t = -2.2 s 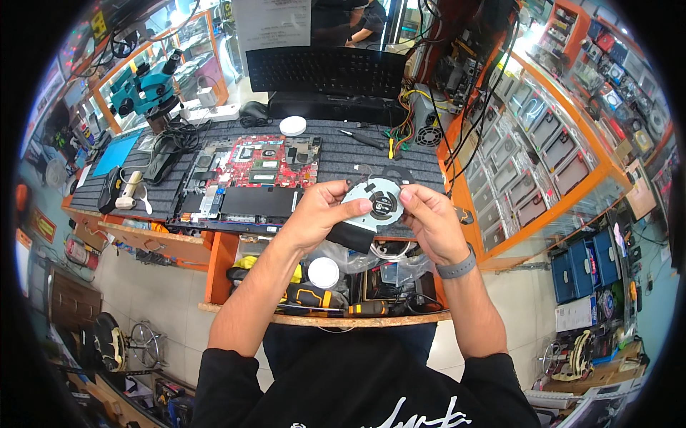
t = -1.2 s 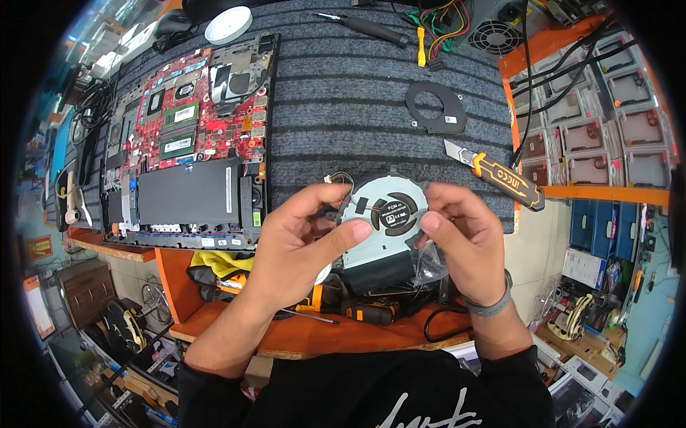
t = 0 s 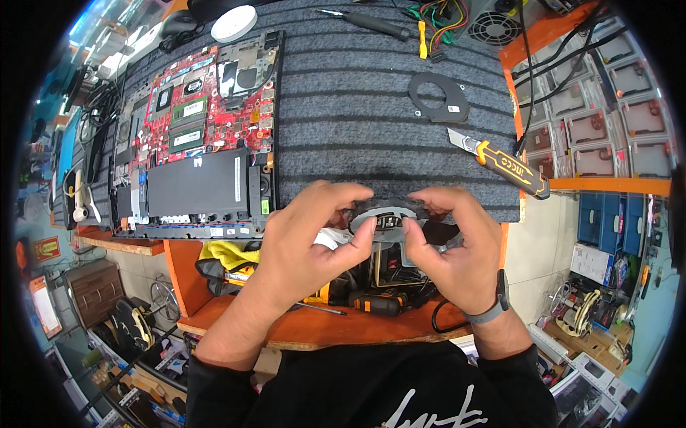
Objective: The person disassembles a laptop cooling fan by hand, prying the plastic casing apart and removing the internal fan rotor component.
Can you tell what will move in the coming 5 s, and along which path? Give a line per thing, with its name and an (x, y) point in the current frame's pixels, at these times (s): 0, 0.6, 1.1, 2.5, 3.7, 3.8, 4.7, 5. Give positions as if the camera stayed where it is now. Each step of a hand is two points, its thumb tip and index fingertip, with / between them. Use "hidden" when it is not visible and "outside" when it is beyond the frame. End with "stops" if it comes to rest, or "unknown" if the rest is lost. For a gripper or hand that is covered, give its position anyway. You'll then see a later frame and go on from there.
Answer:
silver laptop fan housing with black flap: (384, 218) (385, 225) (387, 210) (406, 209) (403, 224) (403, 224) (395, 212) (367, 181)
left hand: (369, 224)/(361, 199) (368, 235)/(358, 216) (351, 215)/(333, 189) (369, 229)/(350, 204) (373, 236)/(344, 210) (374, 236)/(344, 211) (373, 234)/(360, 200) (359, 208)/(354, 167)
right hand: (410, 225)/(420, 197) (405, 232)/(416, 207) (473, 206)/(470, 146) (400, 229)/(411, 184) (405, 233)/(434, 214) (404, 234)/(433, 214) (405, 235)/(412, 200) (414, 218)/(420, 183)

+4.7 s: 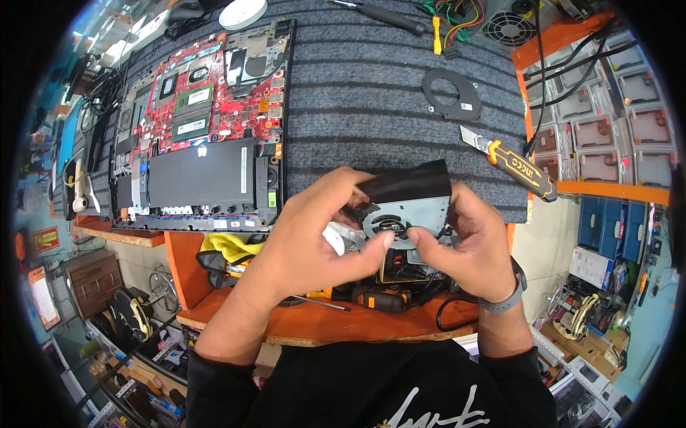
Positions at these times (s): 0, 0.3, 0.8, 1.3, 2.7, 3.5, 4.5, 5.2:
silver laptop fan housing with black flap: (405, 209) (378, 176) (378, 186) (384, 186) (380, 182) (382, 181) (382, 195) (381, 192)
left hand: (382, 230)/(370, 195) (370, 203)/(366, 162) (378, 216)/(372, 185) (377, 209)/(370, 178) (378, 212)/(376, 187) (377, 203)/(385, 189) (389, 214)/(392, 196) (375, 214)/(367, 189)
right hand: (414, 232)/(422, 198) (425, 216)/(431, 180) (402, 220)/(417, 185) (411, 214)/(430, 194) (418, 215)/(420, 188) (430, 212)/(419, 197) (413, 216)/(421, 195) (417, 214)/(429, 192)

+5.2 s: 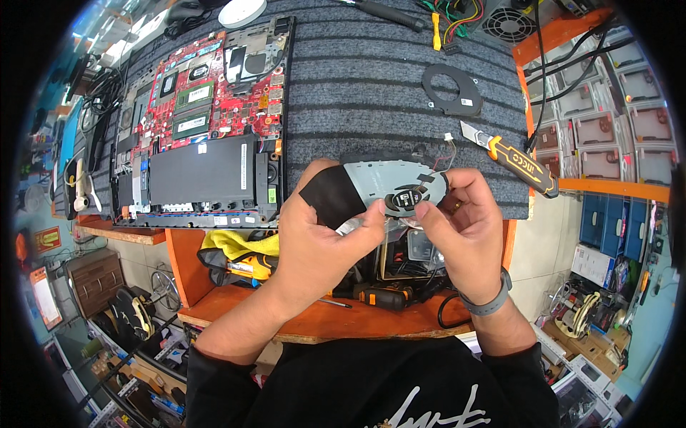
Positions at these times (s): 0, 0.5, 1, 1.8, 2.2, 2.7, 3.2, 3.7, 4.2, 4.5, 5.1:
silver laptop fan housing with black flap: (382, 187) (375, 187) (377, 189) (379, 190) (381, 194) (377, 191) (382, 196) (397, 168) (357, 198) (347, 207) (379, 202)
round black fan rotor: hidden hidden hidden hidden hidden hidden hidden hidden (393, 205) (378, 227) (396, 229)
left hand: (376, 209)/(368, 184) (383, 205)/(367, 183) (385, 208)/(365, 190) (385, 208)/(365, 187) (385, 211)/(362, 189) (383, 210)/(357, 182) (385, 212)/(357, 182) (385, 194)/(353, 144) (313, 242)/(407, 155) (315, 268)/(402, 163) (373, 238)/(416, 201)
right hand: (418, 209)/(430, 187) (414, 210)/(433, 184) (414, 210)/(436, 187) (416, 211)/(436, 193) (416, 213)/(437, 195) (414, 211)/(432, 193) (412, 216)/(436, 199) (430, 199)/(449, 180) (406, 237)/(423, 233) (411, 271)/(427, 197) (408, 255)/(408, 203)

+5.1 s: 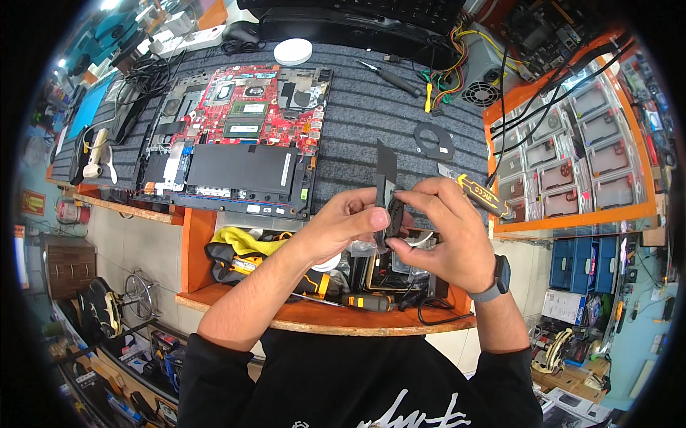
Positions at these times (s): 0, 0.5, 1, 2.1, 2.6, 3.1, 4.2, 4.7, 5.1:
silver laptop fan housing with black flap: (385, 200) (371, 192) (362, 183) (378, 188) (363, 161) (378, 171) stops
round black fan rotor: (396, 216) (442, 194) (422, 196) (422, 196) (422, 196) (428, 196) (419, 229) (438, 200) (441, 200)
left hand: (384, 214)/(406, 207) (350, 184)/(402, 190) (347, 183)/(369, 179) (378, 199)/(381, 180) (364, 170)/(364, 153) (367, 165)/(350, 139) (402, 210)/(430, 218) (397, 219)/(401, 223) (175, 294)/(179, 270)
right hand: (400, 241)/(405, 196) (435, 219)/(441, 168) (427, 209)/(438, 176) (412, 194)/(407, 194) (442, 180)/(451, 157) (423, 216)/(443, 184) (408, 255)/(431, 209) (439, 218)/(457, 190) (508, 292)/(512, 273)

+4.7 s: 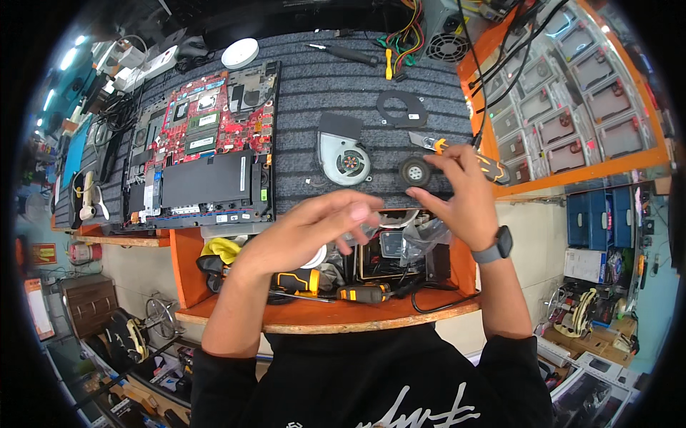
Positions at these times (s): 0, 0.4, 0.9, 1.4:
left hand: (358, 204)/(374, 205) (168, 313)/(170, 290) (182, 306)/(181, 284) (99, 186)/(94, 189)
right hand: (420, 192)/(435, 157) (514, 265)/(517, 243) (523, 243)/(531, 222) (515, 220)/(530, 201)

